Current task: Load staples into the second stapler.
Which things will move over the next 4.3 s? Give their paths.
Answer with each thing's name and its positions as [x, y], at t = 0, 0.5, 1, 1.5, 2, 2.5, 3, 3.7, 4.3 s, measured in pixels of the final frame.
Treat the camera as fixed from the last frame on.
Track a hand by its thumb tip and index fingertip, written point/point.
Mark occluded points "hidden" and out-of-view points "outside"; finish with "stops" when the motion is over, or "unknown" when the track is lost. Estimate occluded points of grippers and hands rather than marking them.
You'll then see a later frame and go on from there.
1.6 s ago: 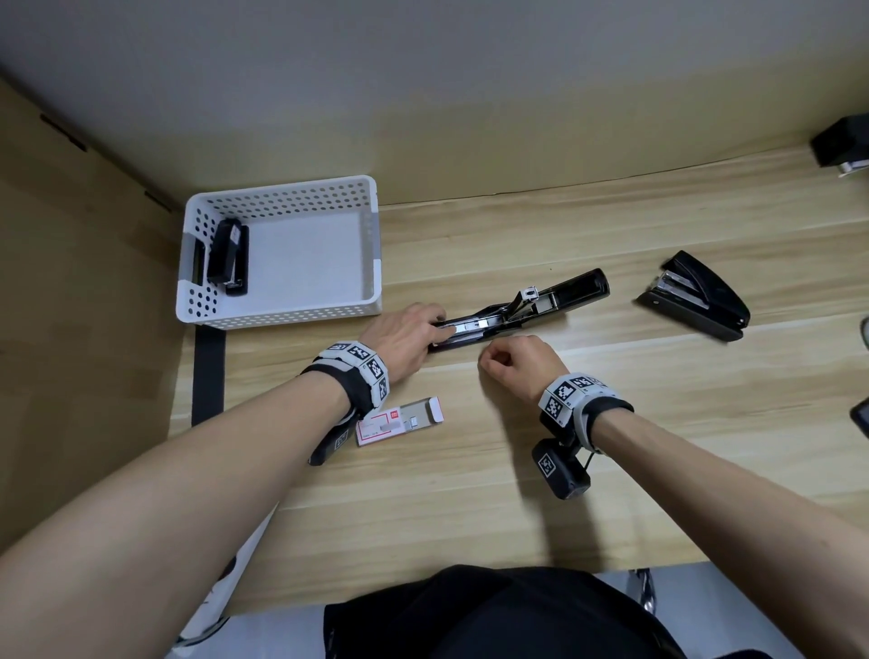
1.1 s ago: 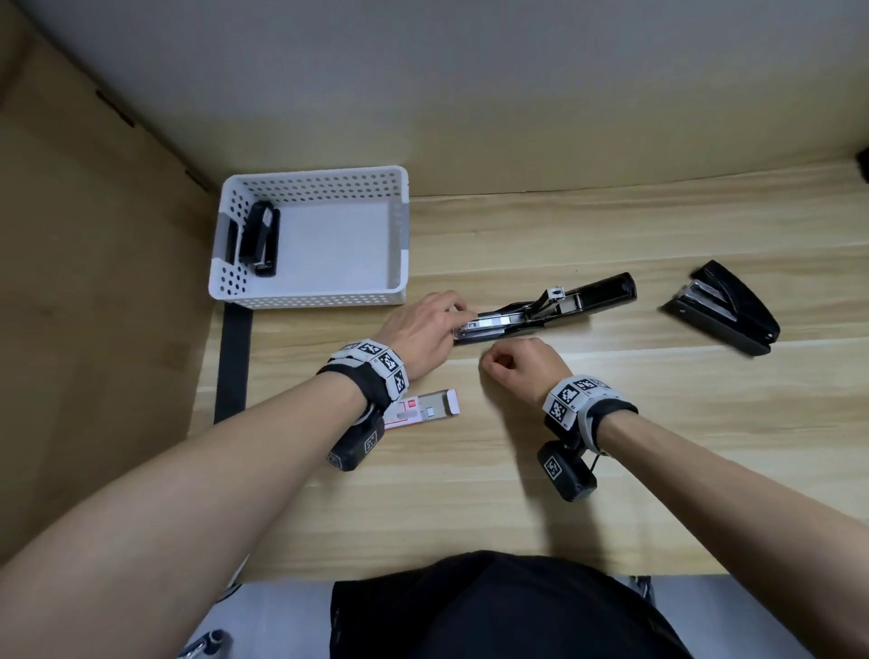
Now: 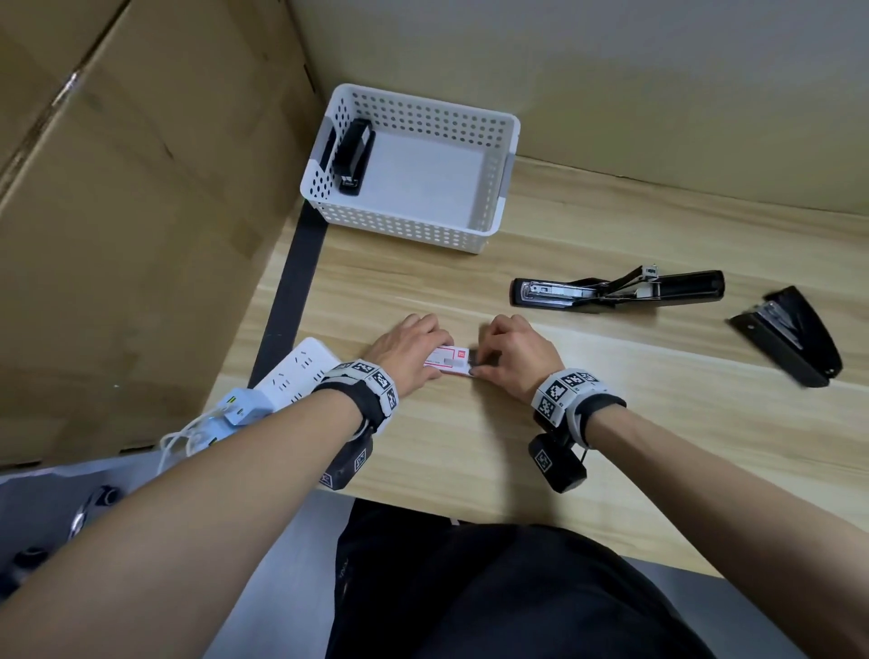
small pink and white staple box: [451, 360] [450, 359] [471, 359] [493, 355] stops
short silver staple strip: hidden hidden hidden [516, 333] hidden hidden hidden [527, 311] [533, 315]
left hand: [443, 372]/[451, 344] [443, 371]/[451, 344] [443, 374]/[448, 345] [497, 326]/[493, 328] [523, 319]/[507, 315] [527, 313]/[518, 323] [520, 315]/[515, 325] [519, 304]/[524, 316] [528, 308]/[527, 322]
right hand: [471, 374]/[479, 364] [470, 368]/[469, 356] [509, 333]/[510, 339] [532, 324]/[536, 339] [556, 329]/[560, 346] [554, 329]/[558, 344] [542, 326]/[542, 331] [532, 323]/[535, 313] [533, 322]/[539, 320]

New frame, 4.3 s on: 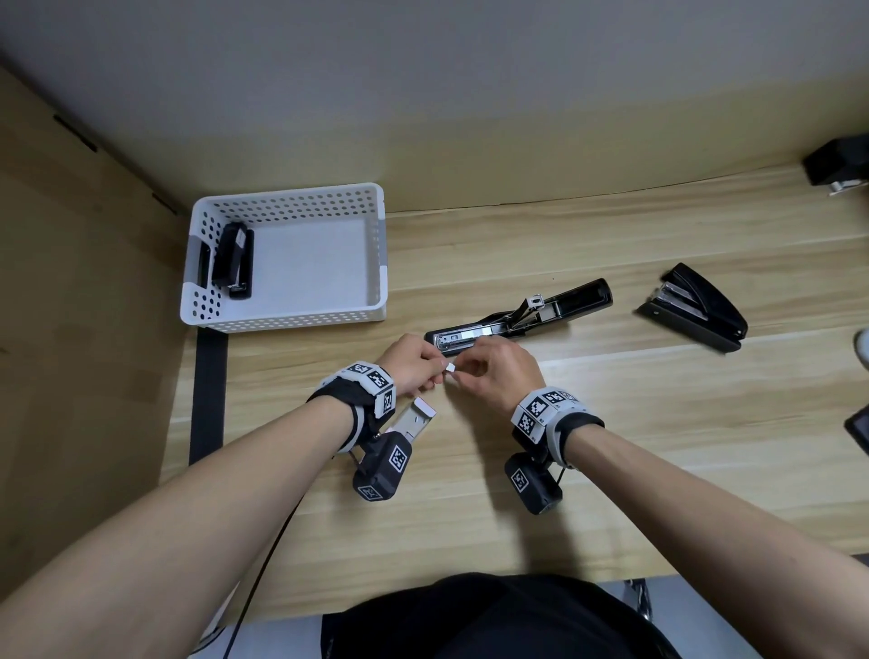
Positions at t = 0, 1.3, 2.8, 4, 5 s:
short silver staple strip: [449, 367] [452, 337] stops
left hand: [444, 361]/[448, 374] [453, 341]/[448, 339] [456, 331]/[449, 333] [448, 336]/[450, 333] [452, 337]/[446, 335]
right hand: [451, 375]/[457, 370] [473, 387]/[478, 378] [482, 378]/[480, 384] [455, 336]/[455, 344] [487, 355]/[475, 367]

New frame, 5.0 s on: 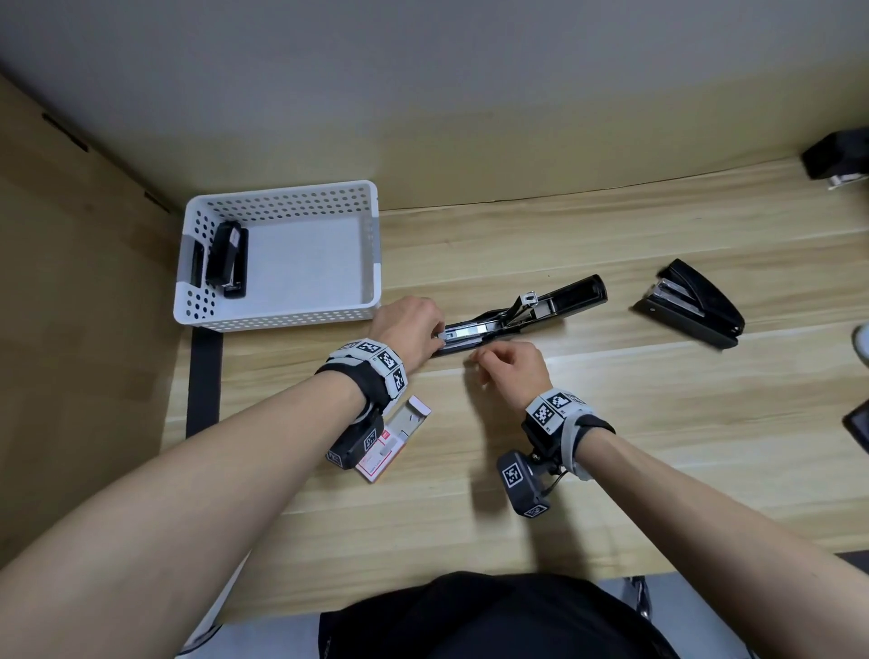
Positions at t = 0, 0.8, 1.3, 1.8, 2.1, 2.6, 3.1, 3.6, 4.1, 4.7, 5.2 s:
small pink and white staple box: [392, 439] [392, 439] [375, 464] [372, 465] [372, 466] [388, 449] [406, 439] stops
short silver staple strip: hidden hidden hidden hidden hidden [413, 404] [419, 394] [435, 332] [441, 334] stops
left hand: [446, 335]/[439, 332] [431, 338]/[447, 335] [376, 424]/[381, 415] [385, 457]/[382, 432] [383, 459]/[382, 435] [392, 439]/[383, 421] [428, 396]/[415, 387] [439, 329]/[434, 329] [445, 332]/[437, 336] [436, 334]/[438, 336] [442, 331]/[439, 323]
right hand: [481, 352]/[468, 364] [482, 368]/[473, 379] [406, 430]/[408, 431] [396, 444]/[396, 436] [403, 449]/[405, 450] [424, 399]/[422, 410] [442, 381]/[442, 395] [455, 375]/[454, 388] [456, 375]/[455, 388] [455, 376]/[455, 389] [457, 325]/[457, 333]

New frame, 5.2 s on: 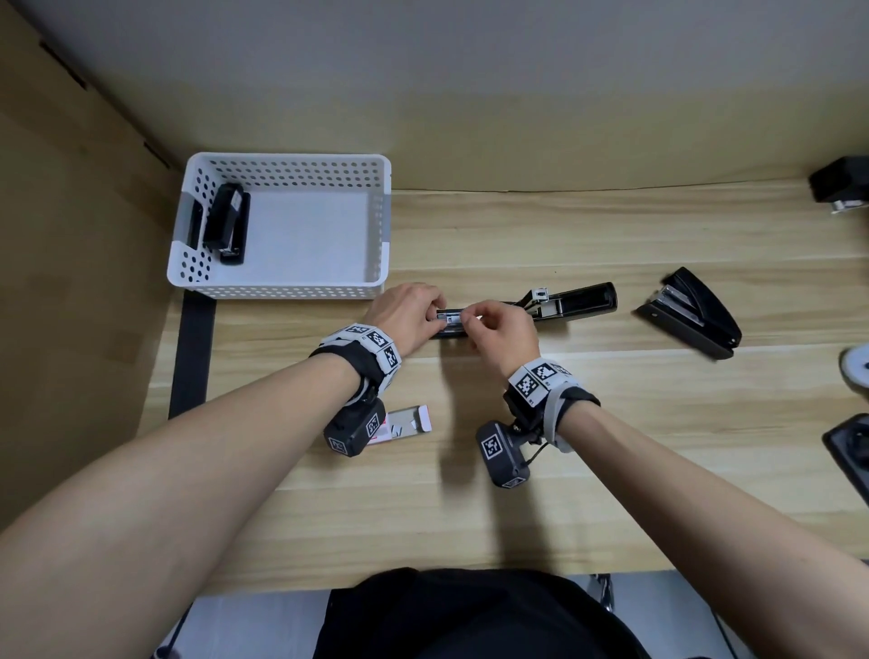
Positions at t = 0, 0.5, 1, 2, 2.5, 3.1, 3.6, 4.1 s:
black stapler with grey top: [532, 308] [527, 310] [525, 309] [526, 309] [523, 311] [522, 312] [519, 310] [472, 312]
left hand: [446, 318]/[443, 310] [443, 320]/[440, 316] [443, 326]/[444, 320] [445, 324]/[443, 323] [439, 327]/[437, 326] [444, 326]/[439, 320] [439, 328]/[437, 320] [394, 326]/[413, 308]
right hand: [463, 314]/[461, 321] [440, 309]/[445, 322] [447, 318]/[450, 333] [463, 319]/[456, 331] [471, 342]/[461, 355] [492, 347]/[479, 359] [555, 320]/[572, 302] [489, 327]/[506, 297]

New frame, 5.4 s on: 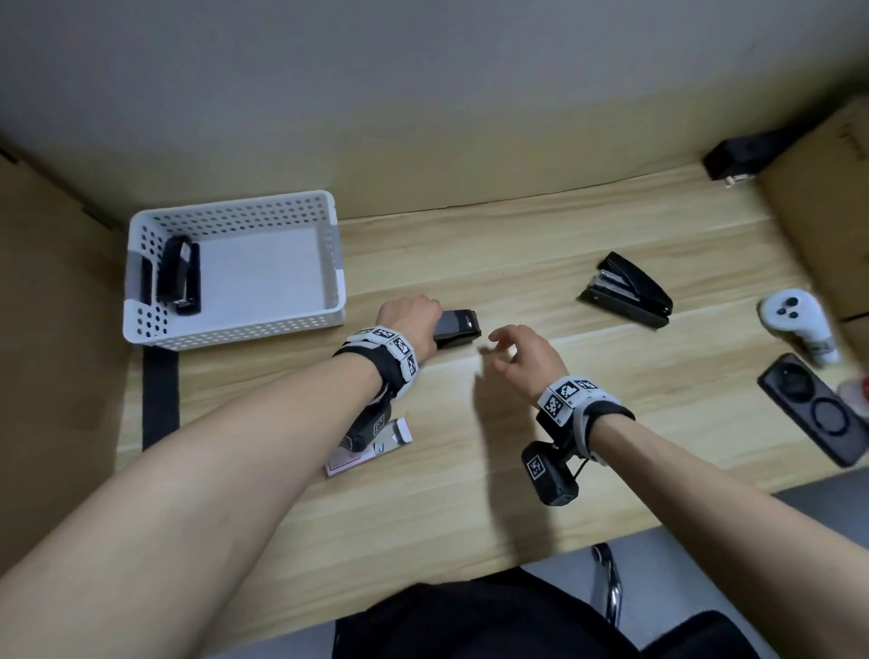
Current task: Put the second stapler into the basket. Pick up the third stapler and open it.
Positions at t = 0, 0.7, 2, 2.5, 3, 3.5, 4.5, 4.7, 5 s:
black stapler with grey top: [451, 327] [283, 285] [211, 242] [220, 271] stops
glossy black stapler: [629, 289] [629, 289] [629, 289] [629, 289] [629, 289] [585, 288] [421, 377] [406, 378] [405, 375]
left hand: [423, 334]/[427, 321] [253, 312]/[240, 297] [219, 269]/[197, 235] [326, 270]/[327, 241] [485, 297]/[492, 282] [490, 354]/[491, 348] [384, 355]/[379, 366] [370, 352]/[365, 356] [367, 366]/[358, 353]
right hand: [495, 362]/[491, 340] [359, 310]/[351, 293] [351, 268]/[337, 263] [434, 303]/[421, 293] [603, 301]/[593, 289] [598, 317]/[615, 282] [429, 355]/[443, 352] [413, 364]/[427, 343] [412, 364]/[403, 332]

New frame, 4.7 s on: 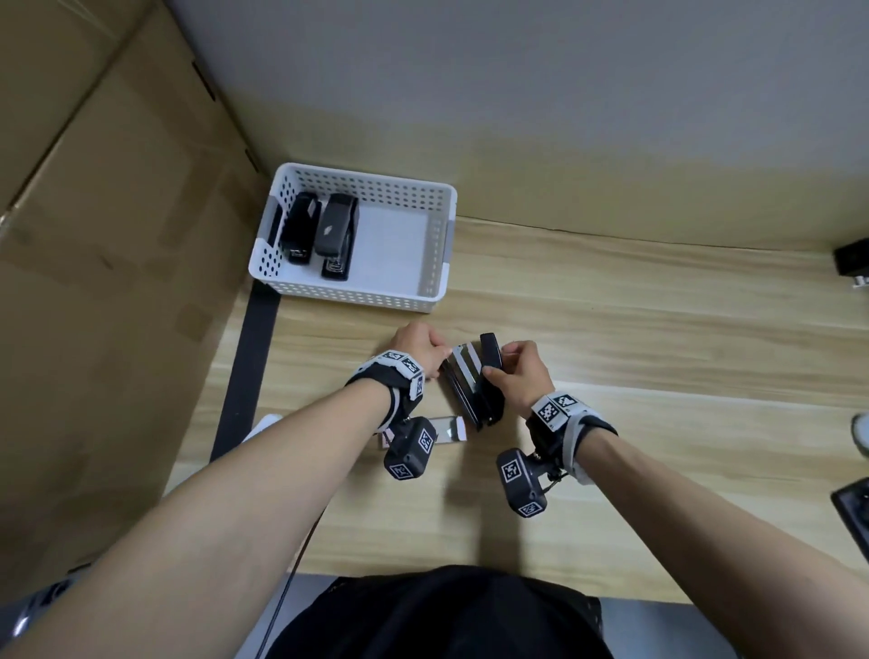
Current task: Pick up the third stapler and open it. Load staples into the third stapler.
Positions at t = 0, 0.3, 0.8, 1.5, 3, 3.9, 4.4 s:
glossy black stapler: [475, 382] [476, 379] [478, 352] [489, 369] [506, 364] [546, 351] [546, 351]
small pink and white staple box: [441, 431] [441, 431] [441, 431] [441, 431] [441, 431] [429, 431] [422, 438]
left hand: [450, 347]/[447, 351] [444, 360]/[440, 345] [441, 354]/[437, 337] [460, 387]/[464, 361] [420, 396]/[419, 369] [407, 442]/[415, 417] [401, 449]/[410, 424]
right hand: [487, 371]/[504, 355] [488, 371]/[486, 338] [506, 366]/[494, 329] [515, 382]/[499, 354] [531, 374]/[517, 348] [455, 440]/[452, 422] [447, 465]/[446, 414]

